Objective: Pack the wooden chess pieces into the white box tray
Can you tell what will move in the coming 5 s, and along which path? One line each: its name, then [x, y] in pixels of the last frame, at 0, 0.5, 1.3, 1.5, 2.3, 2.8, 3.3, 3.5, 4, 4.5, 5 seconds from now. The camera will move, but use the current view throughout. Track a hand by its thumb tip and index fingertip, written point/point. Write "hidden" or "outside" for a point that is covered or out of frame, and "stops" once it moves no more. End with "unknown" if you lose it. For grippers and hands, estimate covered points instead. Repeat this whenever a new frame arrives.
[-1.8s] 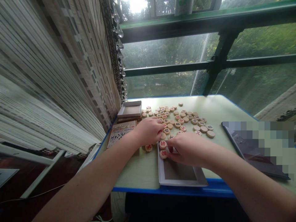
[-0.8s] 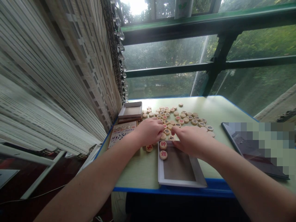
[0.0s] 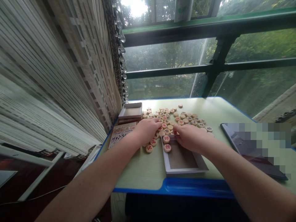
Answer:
wooden chess piece with red character: hidden hidden hidden hidden hidden [180, 123] [176, 125] [173, 142] [170, 149] [168, 148] [168, 148]
left hand: [155, 128]/[160, 128] [161, 130]/[159, 132] [162, 130]/[161, 131] [165, 131]/[161, 132] [152, 127]/[158, 126] [163, 131]/[165, 133] [162, 134]/[165, 138] [159, 133]/[164, 138] stops
right hand: [178, 135]/[176, 136] [185, 124]/[183, 124] [181, 123]/[180, 124] [180, 124]/[179, 125] [180, 124]/[178, 122] [177, 123]/[178, 122] [174, 127]/[176, 125] [172, 145]/[175, 143] [170, 149]/[175, 148] [169, 151]/[169, 149] [168, 149]/[172, 150]

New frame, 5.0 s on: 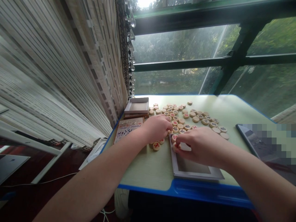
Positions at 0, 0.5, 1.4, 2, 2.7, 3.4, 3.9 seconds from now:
left hand: [168, 129]/[171, 133] [161, 120]/[167, 120] [157, 122]/[163, 121] [157, 120]/[159, 125] [159, 119]/[162, 120] stops
right hand: [178, 147]/[181, 148] [188, 121]/[187, 122] [180, 125]/[181, 127] [185, 126]/[182, 125] [185, 119]/[183, 119] [185, 120]/[186, 122] [186, 118]/[188, 123]

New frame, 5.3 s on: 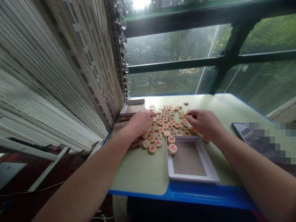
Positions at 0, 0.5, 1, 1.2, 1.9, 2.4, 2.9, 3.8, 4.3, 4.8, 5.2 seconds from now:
left hand: [153, 119]/[156, 118] [155, 124]/[152, 126] [158, 127]/[158, 125] [159, 129]/[158, 127] [152, 122]/[156, 123] [152, 124]/[152, 126] [148, 132]/[149, 127] [155, 122]/[156, 121] [151, 119]/[154, 121] [150, 125]/[152, 123] [149, 126]/[153, 122]
right hand: [187, 117]/[185, 118] [190, 120]/[190, 121] [187, 122]/[189, 125] [190, 120]/[188, 123] [190, 119]/[187, 121] [184, 120]/[184, 123] [178, 137]/[177, 140] [175, 138]/[174, 140] [175, 138]/[175, 140] [175, 138]/[175, 140] [177, 135]/[173, 138]

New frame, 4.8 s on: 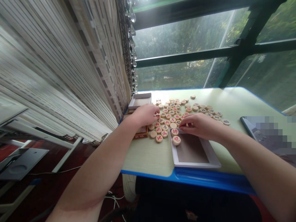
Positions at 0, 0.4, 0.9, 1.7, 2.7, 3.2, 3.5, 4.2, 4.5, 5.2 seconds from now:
wooden chess piece with red character: hidden hidden hidden [159, 113] [181, 122] [185, 138] [184, 134] [181, 146] [180, 146] [173, 149]
left hand: [156, 117]/[158, 115] [155, 118]/[159, 114] [151, 128]/[151, 127] [158, 118]/[159, 115] [177, 120]/[176, 115] [170, 128]/[169, 129] [170, 128]/[169, 129] [170, 128]/[168, 129] [170, 128]/[168, 130] [167, 126]/[167, 127]
right hand: [180, 128]/[180, 131] [182, 126]/[178, 129] [182, 125]/[179, 129] [181, 127]/[179, 129] [182, 127]/[181, 124] [186, 139]/[187, 138] [186, 137]/[185, 136] [188, 146]/[192, 146] [187, 143]/[189, 145] [186, 131]/[185, 131]

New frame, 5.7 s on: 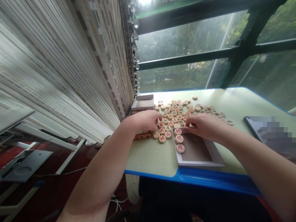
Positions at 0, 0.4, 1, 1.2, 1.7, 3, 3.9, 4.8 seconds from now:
left hand: [155, 128]/[160, 123] [164, 114]/[165, 115] [162, 115]/[164, 116] [161, 115]/[164, 115] [170, 124]/[166, 123] [158, 137]/[158, 129] [168, 122]/[169, 123] [163, 120]/[168, 120]
right hand: [182, 129]/[189, 130] [181, 126]/[187, 129] [177, 126]/[176, 126] [181, 122]/[183, 126] [180, 124]/[182, 126] [183, 119]/[183, 122] [183, 124]/[182, 126] [183, 123]/[187, 125]

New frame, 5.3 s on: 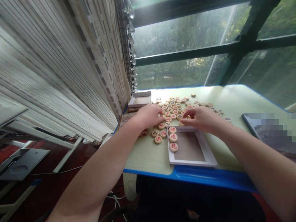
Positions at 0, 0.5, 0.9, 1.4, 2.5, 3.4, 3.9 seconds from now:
round wooden chess piece: [182, 123] [182, 123] [182, 123] [182, 123] [180, 122] [187, 103] [200, 101]
left hand: [165, 118]/[162, 117] [164, 118]/[163, 117] [162, 117]/[161, 116] [162, 113]/[165, 112] [156, 116]/[166, 116] [157, 113]/[165, 113] [161, 112]/[166, 113]
right hand: [181, 121]/[183, 121] [180, 120]/[184, 121] [184, 119]/[182, 120] [182, 121]/[185, 123] [181, 122]/[183, 121] [187, 105]/[185, 102] [199, 101]/[196, 97]

